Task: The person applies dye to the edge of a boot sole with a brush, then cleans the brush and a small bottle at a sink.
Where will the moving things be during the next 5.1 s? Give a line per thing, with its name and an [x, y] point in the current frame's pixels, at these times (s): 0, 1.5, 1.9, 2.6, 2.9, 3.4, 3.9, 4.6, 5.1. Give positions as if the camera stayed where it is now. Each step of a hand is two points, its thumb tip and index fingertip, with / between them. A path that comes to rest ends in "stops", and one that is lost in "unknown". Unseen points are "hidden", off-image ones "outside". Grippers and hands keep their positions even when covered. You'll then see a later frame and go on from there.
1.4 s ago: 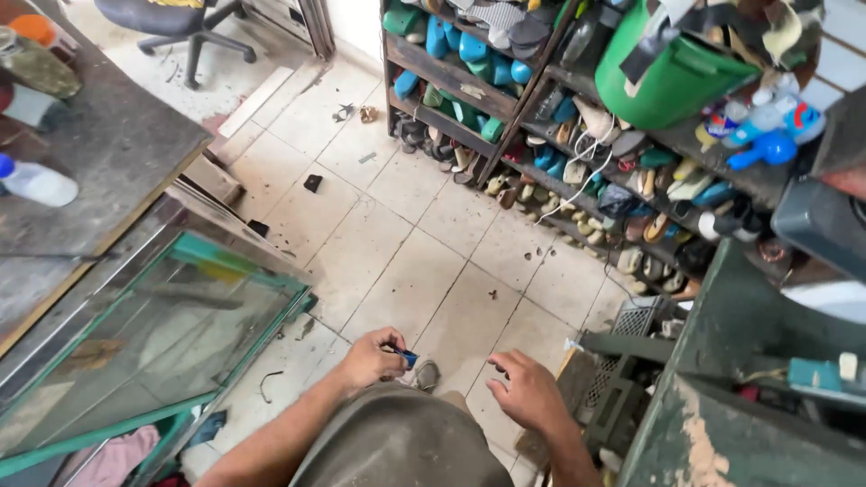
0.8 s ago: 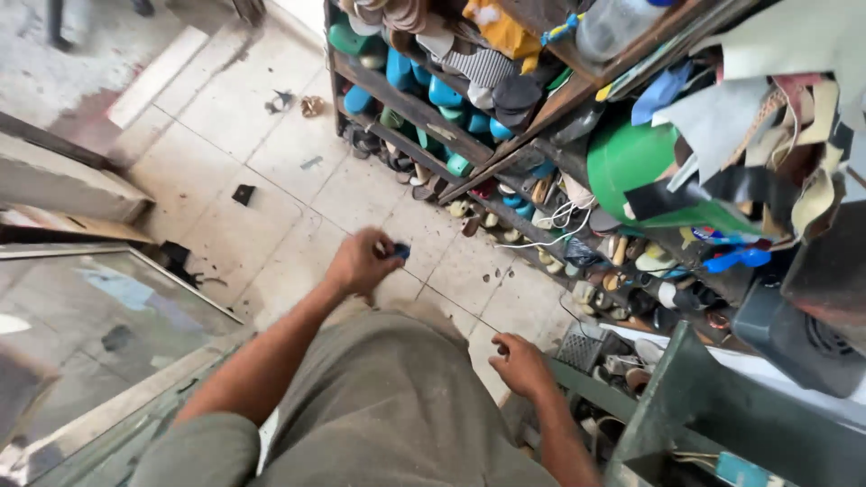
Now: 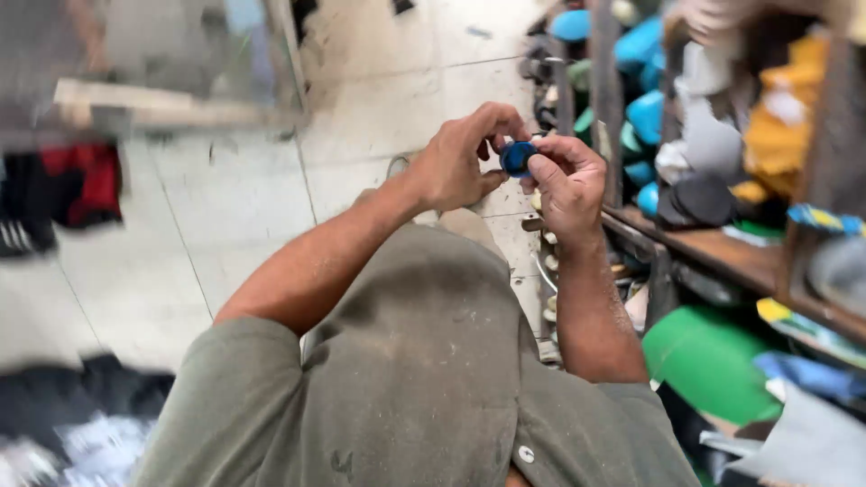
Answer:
small blue cap: [517, 158] outside outside outside outside outside hidden hidden hidden
left hand: [495, 171]/[517, 128] outside outside outside outside outside outside outside outside
right hand: [536, 156]/[535, 145] outside outside outside outside outside outside outside outside

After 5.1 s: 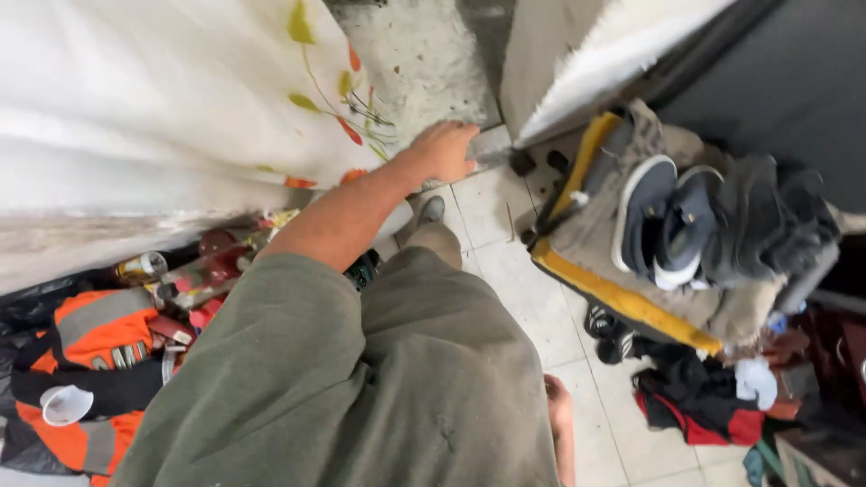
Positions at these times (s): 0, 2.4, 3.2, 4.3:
left hand: [475, 167]/[478, 132] outside outside outside

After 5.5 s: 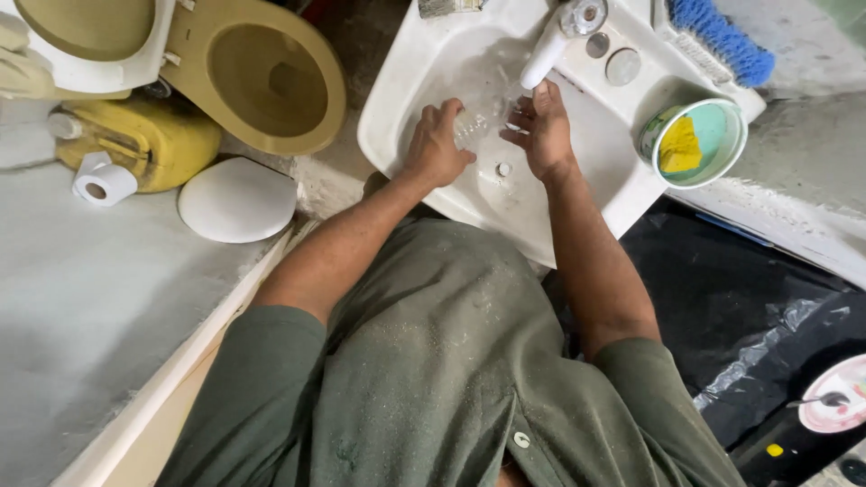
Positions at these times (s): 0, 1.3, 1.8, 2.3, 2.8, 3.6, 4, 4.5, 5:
clear plastic bottle: [480, 119] [493, 116] [482, 132] [451, 153] [470, 101] [475, 115] [478, 137] [488, 120] [502, 107]
left hand: [476, 160]/[461, 112] [483, 149]/[469, 112] [442, 160]/[456, 123] [453, 169]/[465, 128] [476, 101]/[459, 72] [465, 136]/[463, 110] [478, 181]/[502, 156] [485, 161]/[477, 104] [502, 139]/[500, 88]
right hand: [543, 84]/[528, 93] [505, 113]/[525, 101] [509, 104]/[511, 103] [494, 123]/[488, 130] [489, 101]/[488, 101] [517, 89]/[502, 91] [487, 110]/[471, 111] [472, 132]/[489, 105] [558, 99]/[581, 75]

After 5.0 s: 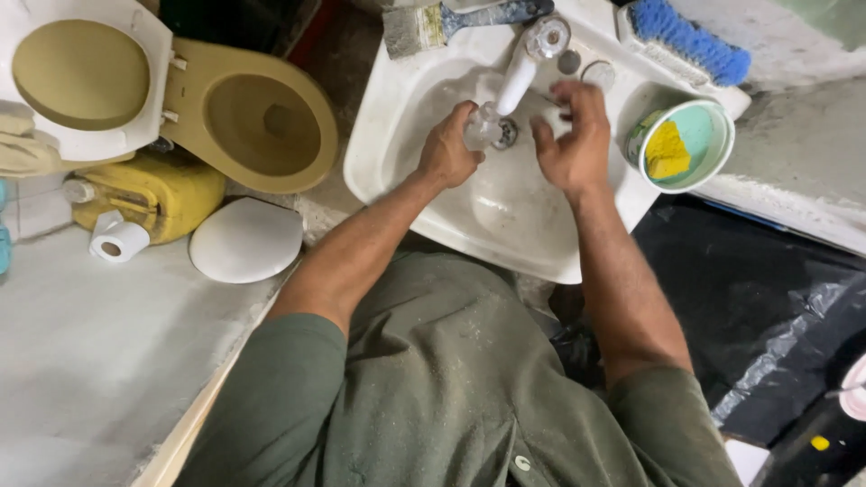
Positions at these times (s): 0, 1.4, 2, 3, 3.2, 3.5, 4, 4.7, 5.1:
clear plastic bottle: [483, 127] [451, 179] [457, 153] [572, 324] [529, 269] [560, 313] [561, 371] [494, 390] [487, 377]
white bottle cap: [503, 130] [503, 130] [503, 130] [503, 130] [503, 130] [503, 130] [503, 130] [505, 110] [510, 123]
left hand: [486, 158]/[479, 109] [468, 152]/[463, 164] [461, 127]/[464, 144] [479, 213]/[469, 197] [449, 182]/[450, 166] [442, 146]/[466, 172] [513, 217]/[532, 242] [484, 113]/[495, 105] [505, 130]/[514, 118]
right hand: [534, 118]/[553, 93] [514, 271]/[530, 267] [510, 329]/[523, 331] [557, 328]/[606, 341] [516, 274]/[560, 263] [544, 340]/[598, 347] [533, 364]/[583, 384] [487, 407]/[518, 419] [478, 392]/[510, 403]

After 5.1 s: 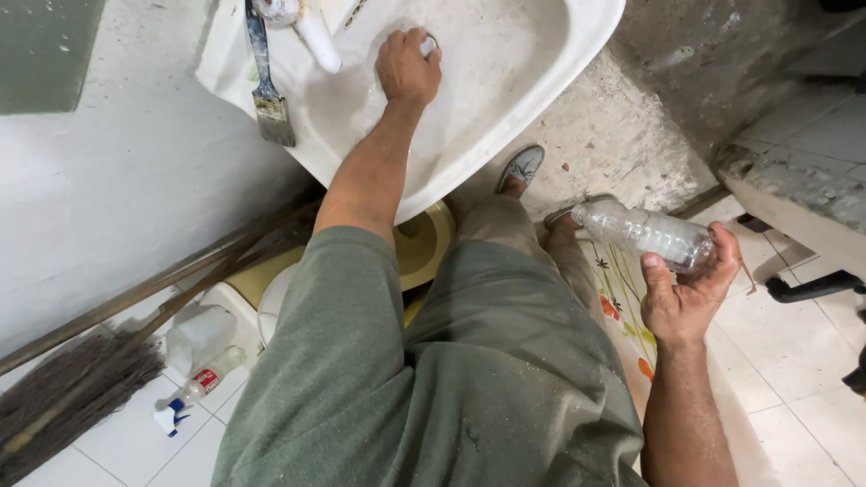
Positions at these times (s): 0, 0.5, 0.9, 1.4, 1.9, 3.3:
clear plastic bottle: [647, 234] [664, 261] [670, 272] [815, 335] outside outside
white bottle cap: [428, 46] [582, 145] hidden hidden hidden hidden
white floral curtain: [625, 304] [625, 304] [625, 304] outside outside hidden
left hand: [436, 53]/[425, 40] [561, 138]/[560, 139] [546, 143]/[533, 124] [820, 362]/[820, 332] outside outside
right hand: [655, 258]/[716, 227] [675, 286]/[743, 263] [678, 296]/[746, 285] [768, 372]/[829, 398] outside outside

